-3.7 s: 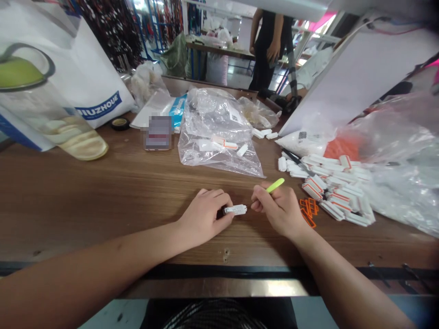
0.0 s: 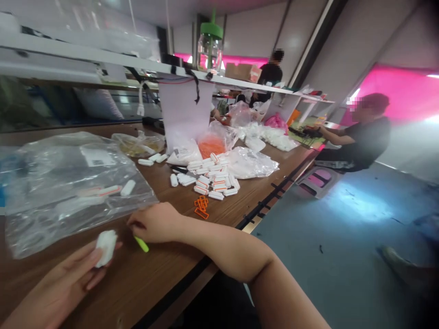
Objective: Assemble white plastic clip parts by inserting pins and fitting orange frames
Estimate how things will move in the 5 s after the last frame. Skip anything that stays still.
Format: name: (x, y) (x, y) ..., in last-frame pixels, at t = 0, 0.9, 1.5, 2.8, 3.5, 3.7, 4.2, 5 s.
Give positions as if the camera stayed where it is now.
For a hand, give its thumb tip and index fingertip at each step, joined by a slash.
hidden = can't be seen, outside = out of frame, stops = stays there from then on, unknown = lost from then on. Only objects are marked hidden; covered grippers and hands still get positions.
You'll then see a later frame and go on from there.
orange plastic frame: hidden hidden (200, 204) (187, 202) (125, 245) (126, 246) (127, 249) (123, 250)
right hand: (131, 228)/(130, 228) (210, 200)/(206, 201) (207, 207)/(205, 209) (188, 203)/(192, 209) (132, 251)/(134, 254) (134, 252)/(132, 255) (127, 250)/(134, 256) (123, 253)/(129, 249)

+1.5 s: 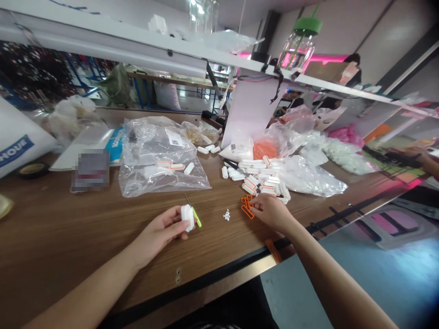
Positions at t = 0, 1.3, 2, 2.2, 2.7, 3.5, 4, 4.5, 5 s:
orange plastic frame: (247, 203) (241, 197) (193, 215) (194, 216) (195, 219) (193, 219) (194, 222) (193, 219) (192, 216)
left hand: (189, 222)/(194, 217) (193, 226)/(195, 220) (195, 227)/(194, 219) (194, 227)/(194, 219) (194, 230)/(194, 221) (195, 233)/(193, 222) (195, 232)/(194, 223) (194, 229)/(194, 211) (195, 228)/(196, 216)
right hand: (254, 208)/(250, 209) (243, 198)/(244, 205) (198, 222)/(199, 225) (199, 224)/(198, 226) (196, 220)/(199, 227) (193, 221)/(196, 220) (194, 219)/(197, 219) (192, 219)/(194, 216) (192, 220)/(194, 216)

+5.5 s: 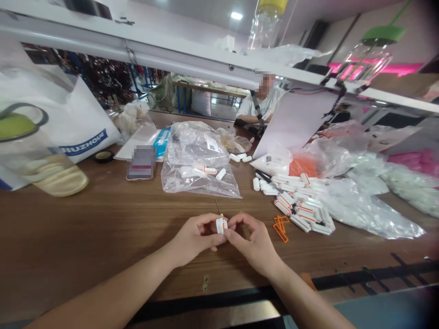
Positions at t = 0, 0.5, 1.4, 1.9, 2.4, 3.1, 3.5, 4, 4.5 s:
left hand: (228, 240)/(227, 226) (226, 242)/(229, 230) (224, 225)/(228, 225) (217, 216)/(223, 218) (219, 218)/(224, 221) (219, 217)/(223, 221) (218, 219)/(224, 213) (221, 227)/(226, 213) (222, 230)/(227, 216)
right hand: (227, 231)/(230, 232) (227, 234)/(231, 238) (225, 232)/(226, 233) (231, 234)/(225, 225) (231, 232)/(226, 233) (230, 236)/(226, 239) (235, 229)/(230, 230) (231, 229)/(230, 234) (232, 228)/(233, 234)

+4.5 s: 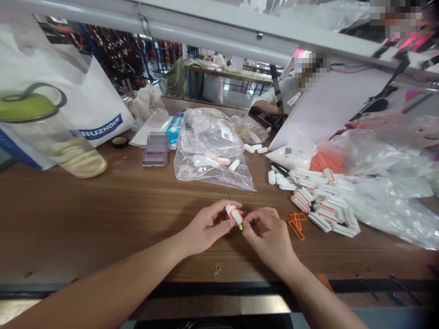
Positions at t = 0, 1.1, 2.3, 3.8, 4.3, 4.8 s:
white plastic clip: (235, 216) (231, 213) (237, 224) (231, 214) (230, 210) (252, 203)
orange plastic frame: (236, 215) (230, 214) (236, 218) (231, 214) (233, 209) (254, 202)
left hand: (236, 223)/(241, 209) (235, 223)/(239, 204) (234, 220)/(242, 210) (228, 206)/(231, 202) (234, 220)/(232, 202) (228, 208)/(227, 195)
right hand: (246, 221)/(247, 227) (242, 224)/(239, 223) (244, 219)/(241, 225) (238, 222)/(236, 219) (237, 222)/(237, 221) (254, 210)/(256, 197)

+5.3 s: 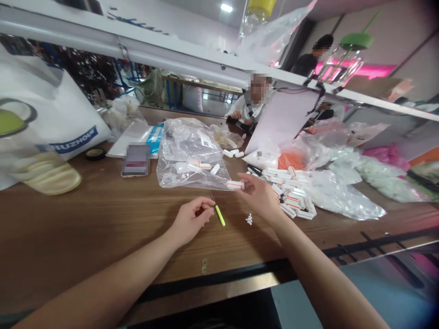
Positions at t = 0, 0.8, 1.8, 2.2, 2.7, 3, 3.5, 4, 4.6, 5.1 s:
white plastic clip: (235, 186) (206, 172) stops
white plastic clip: (215, 169) (216, 170) (213, 200) (212, 202) (210, 205) (217, 234) (216, 230) (217, 230) (211, 228) (207, 229)
small white pin: hidden hidden hidden hidden hidden hidden hidden (251, 215) (215, 216) (208, 224)
left hand: (212, 211)/(214, 206) (213, 211)/(213, 209) (207, 202)/(208, 199) (205, 198)/(207, 203) (212, 212)/(214, 202) (217, 234)/(219, 230) (215, 234)/(215, 232) (215, 236)/(214, 231) (208, 239)/(208, 228) (207, 235)/(204, 230)
right hand: (236, 189)/(237, 175) (220, 174)/(214, 171) (220, 198)/(215, 195) (218, 204)/(212, 198) (218, 202)/(212, 202) (236, 187)/(233, 189) (254, 213)/(251, 216) (254, 212)/(253, 216) (219, 213)/(220, 217) (212, 224)/(213, 228)

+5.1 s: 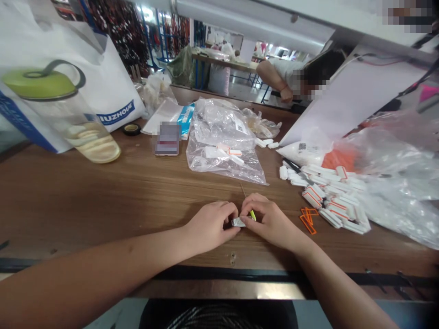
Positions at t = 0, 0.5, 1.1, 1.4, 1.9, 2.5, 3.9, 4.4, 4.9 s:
small white pin: hidden hidden hidden hidden (281, 213) (282, 212) (237, 218) hidden hidden
right hand: (244, 217)/(245, 222) (244, 220)/(245, 224) (246, 223)/(241, 225) (244, 223)/(241, 227) (287, 213)/(284, 215) (289, 212)/(286, 215) (241, 219)/(240, 224) (249, 221)/(248, 226) (289, 219)/(286, 221)

